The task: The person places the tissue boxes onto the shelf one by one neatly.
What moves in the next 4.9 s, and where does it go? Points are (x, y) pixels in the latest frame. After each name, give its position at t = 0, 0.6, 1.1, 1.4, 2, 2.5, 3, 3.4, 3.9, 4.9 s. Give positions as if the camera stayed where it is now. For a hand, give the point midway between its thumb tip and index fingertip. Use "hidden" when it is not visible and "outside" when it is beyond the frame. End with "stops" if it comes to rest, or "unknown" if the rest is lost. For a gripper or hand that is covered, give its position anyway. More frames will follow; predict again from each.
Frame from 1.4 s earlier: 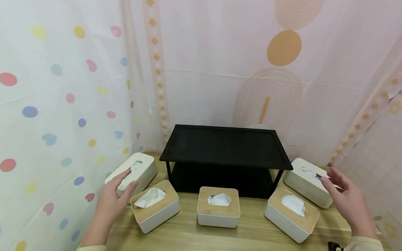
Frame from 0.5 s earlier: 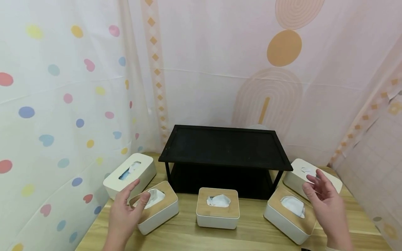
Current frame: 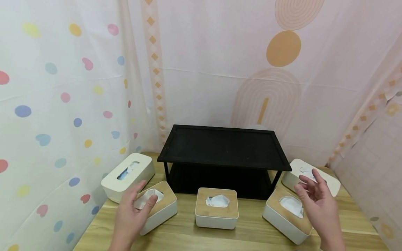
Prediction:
white tissue box with wooden lid: (217, 208) (217, 208) (217, 208) (217, 208) (217, 208) (217, 208) (216, 207) (217, 208) (216, 206) (214, 197)
left hand: (143, 187) (149, 188) (152, 190) (157, 191) (181, 199) (192, 204) (193, 203) (192, 204) (190, 203) (190, 195)
right hand: (294, 176) (283, 174) (270, 174) (262, 175) (242, 182) (232, 195) (226, 201) (225, 203) (224, 202) (221, 193)

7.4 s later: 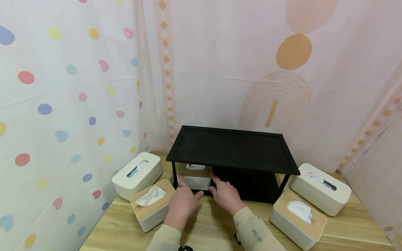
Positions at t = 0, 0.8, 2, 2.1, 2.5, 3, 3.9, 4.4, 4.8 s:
white tissue box with wooden lid: (154, 204) (154, 204) (154, 203) (155, 203) (158, 203) (175, 206) (216, 211) (227, 207) (232, 199)
left hand: (181, 182) (181, 184) (141, 194) (141, 195) (144, 195) (156, 197) (191, 203) (201, 201) (205, 196)
right hand: (201, 179) (201, 183) (185, 194) (184, 193) (183, 195) (184, 199) (225, 205) (235, 204) (239, 199)

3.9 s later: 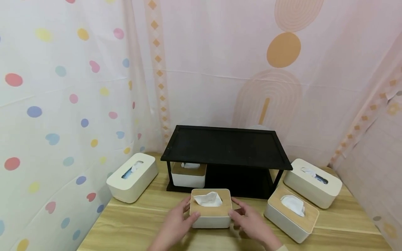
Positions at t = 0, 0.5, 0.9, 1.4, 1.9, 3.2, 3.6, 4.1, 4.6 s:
white tissue box with wooden lid: (211, 208) (221, 203) (225, 196) (225, 193) (225, 192) (224, 184) (225, 181) (224, 179) (223, 177)
left hand: (187, 202) (197, 199) (201, 195) (201, 199) (204, 207) (204, 199) (205, 197) (205, 191) (204, 189)
right hand: (220, 202) (230, 202) (234, 196) (232, 199) (231, 202) (231, 191) (230, 191) (229, 187) (226, 185)

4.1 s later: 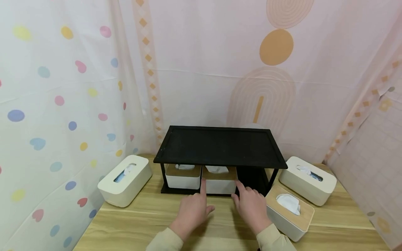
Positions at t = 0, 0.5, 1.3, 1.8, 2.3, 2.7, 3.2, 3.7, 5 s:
white tissue box with wooden lid: (289, 212) (289, 212) (289, 212) (289, 212) (287, 212) (287, 212) (276, 210) (261, 201) (256, 192)
left hand: (200, 192) (199, 190) (214, 197) (240, 208) (254, 206) (258, 208) (250, 216) (238, 212) (237, 212)
right hand: (224, 187) (222, 185) (239, 189) (301, 206) (297, 215) (296, 215) (285, 212) (268, 202) (262, 198)

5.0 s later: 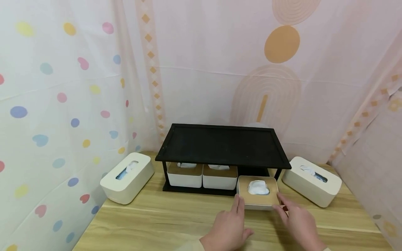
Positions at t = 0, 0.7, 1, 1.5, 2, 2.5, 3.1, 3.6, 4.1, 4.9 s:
white tissue box with wooden lid: (258, 192) (258, 189) (257, 187) (257, 185) (256, 183) (256, 181) stops
left hand: (238, 212) (240, 213) (240, 211) (239, 207) (238, 203) (238, 194) (237, 189) (236, 190) (234, 201) (227, 217)
right hand: (265, 198) (263, 193) (264, 193) (264, 192) (264, 189) (262, 186) (260, 184) (260, 184) (280, 180) (311, 189)

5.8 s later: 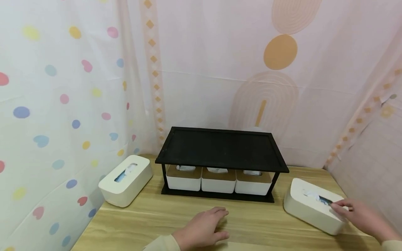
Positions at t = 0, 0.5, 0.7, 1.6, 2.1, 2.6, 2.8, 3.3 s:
cream-white tissue box: (316, 206) (304, 214) (292, 217) (228, 216) (225, 218) (215, 209) (211, 203) hidden
left hand: (220, 223) (234, 232) (235, 235) (192, 215) (187, 215) (175, 208) (170, 203) unknown
right hand: (318, 206) (311, 205) (300, 207) (248, 209) (243, 209) (236, 200) (232, 194) unknown

